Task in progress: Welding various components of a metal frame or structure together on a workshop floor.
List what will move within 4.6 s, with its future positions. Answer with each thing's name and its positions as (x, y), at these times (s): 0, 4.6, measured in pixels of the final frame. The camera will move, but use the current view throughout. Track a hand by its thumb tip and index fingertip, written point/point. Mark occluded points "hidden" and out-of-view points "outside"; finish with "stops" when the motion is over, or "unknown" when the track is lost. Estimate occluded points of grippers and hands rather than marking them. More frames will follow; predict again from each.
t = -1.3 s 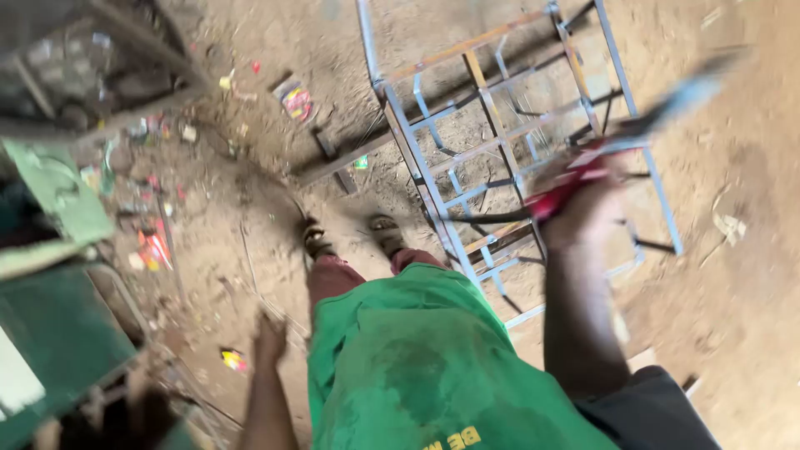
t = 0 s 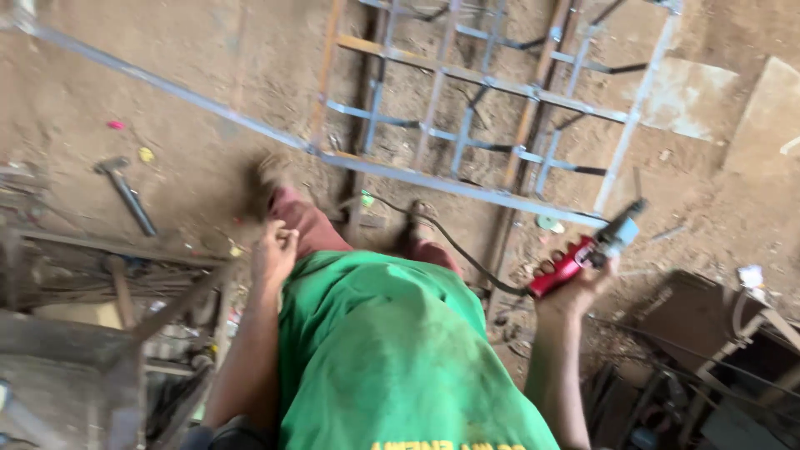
red and blue electrode holder: (590, 250) (341, 63)
left hand: (294, 230)/(281, 220) (284, 229)/(249, 218)
right hand: (616, 255)/(577, 239) (326, 69)/(346, 73)

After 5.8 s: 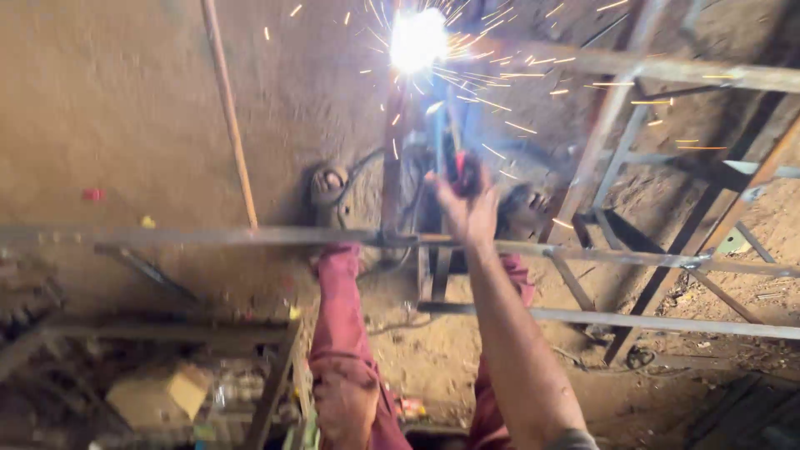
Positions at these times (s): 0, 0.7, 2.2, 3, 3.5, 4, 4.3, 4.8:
red and blue electrode holder: (452, 150) (583, 210) (455, 252) (455, 253) (452, 252) (449, 253) stops
short welding rod stub: (475, 105) (527, 160) hidden hidden hidden hidden hidden hidden
left hand: (370, 418)/(316, 415) (385, 377)/(328, 370) (400, 406)/(352, 404) stops
right hand: (429, 181)/(458, 164) (576, 273)/(612, 228) (462, 281)/(462, 242) (459, 286)/(460, 243) (457, 286)/(460, 245) (456, 287)/(455, 248) (458, 286)/(456, 246) (449, 278)/(452, 250)

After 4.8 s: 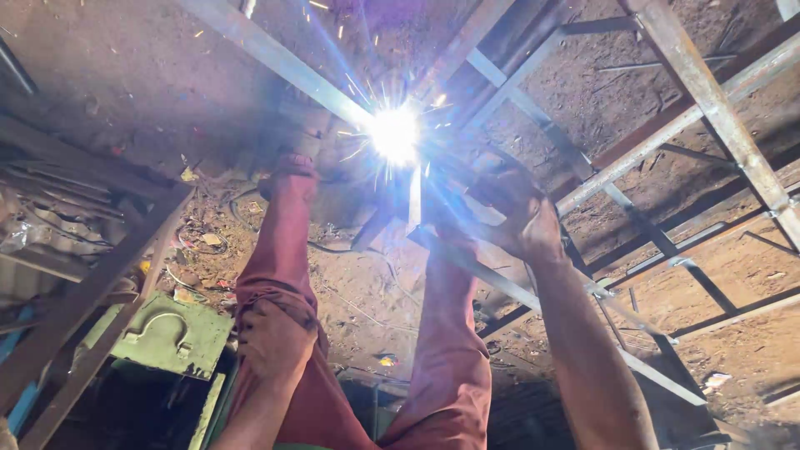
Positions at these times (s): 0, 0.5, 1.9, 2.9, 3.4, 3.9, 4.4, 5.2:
red and blue electrode holder: (475, 185) (466, 184) (611, 237) hidden hidden hidden outside hidden
long welding rod: hidden hidden hidden hidden hidden (228, 135) outside hidden
left hand: (313, 321)/(256, 309) (312, 322)/(255, 310) (307, 326)/(245, 309) (373, 85)/(390, 68) (311, 89)/(313, 83) (157, 168)/(153, 155) outside unknown
right hand: (465, 212)/(488, 184) (463, 217)/(473, 184) (580, 260)/(591, 237) (456, 240)/(460, 235) unknown

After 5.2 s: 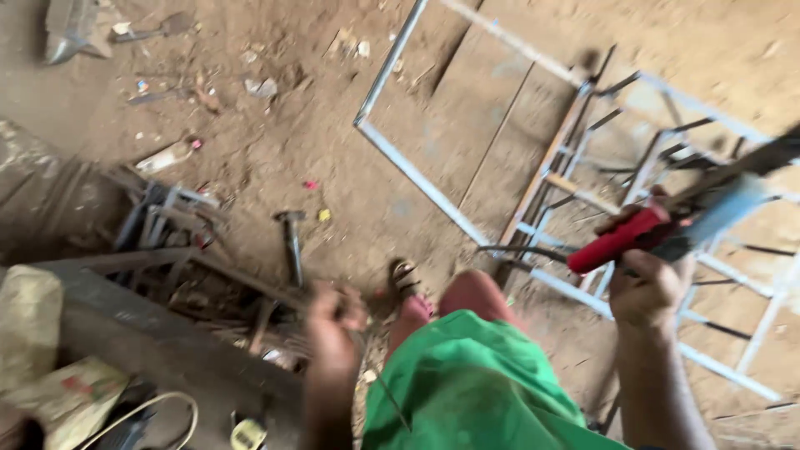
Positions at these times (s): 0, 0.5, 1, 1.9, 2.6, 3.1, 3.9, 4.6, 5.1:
red and blue electrode holder: (681, 212) (524, 195) (523, 63) outside outside (458, 53) (569, 93) (543, 89) (549, 77)
long welding rod: (390, 397) (384, 135) (417, 1) outside outside (548, 80) (617, 96) (602, 96) (600, 79)
left hand: (322, 284)/(344, 293) (383, 145)/(381, 125) (410, 10)/outside outside outside outside (501, 43)/(503, 35) stops
right hand: (638, 258)/(655, 199) (520, 236)/(525, 188) (510, 74)/(534, 55) outside outside (454, 39)/(454, 54) (548, 61)/(552, 90) (537, 68)/(529, 85) (542, 52)/(533, 78)

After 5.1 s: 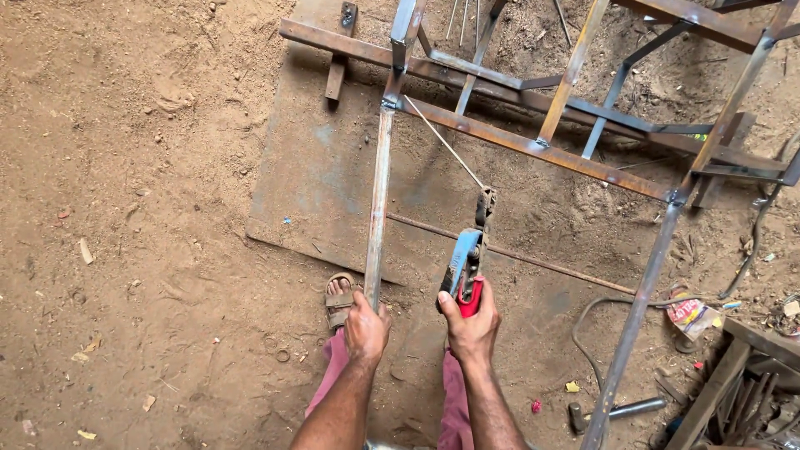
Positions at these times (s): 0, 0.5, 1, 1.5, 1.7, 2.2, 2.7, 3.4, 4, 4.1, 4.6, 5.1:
long welding rod: (445, 143) (441, 139) (454, 150) (433, 141) (436, 140) (446, 139) (452, 154) (454, 156) (446, 149) stops

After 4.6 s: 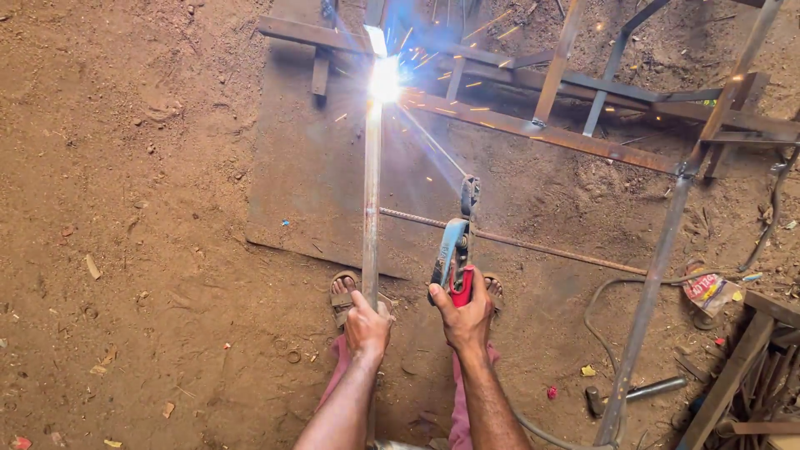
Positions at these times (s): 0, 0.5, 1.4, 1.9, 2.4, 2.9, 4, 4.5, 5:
red and blue electrode holder: (458, 247) (458, 247) (463, 243) (510, 213) (625, 218) (615, 203) (571, 198) (609, 210) (625, 211)
long welding rod: (431, 138) (427, 136) (430, 136) (578, 101) (672, 81) (650, 74) (597, 80) (625, 84) (666, 54)
right hand: (432, 286)/(455, 272) (432, 288)/(456, 273) (437, 286)/(467, 264) (500, 250)/(517, 234) (642, 244)/(611, 242) (638, 223)/(601, 228) (581, 228)/(588, 221) (585, 247)/(595, 242) (583, 248)/(594, 242)

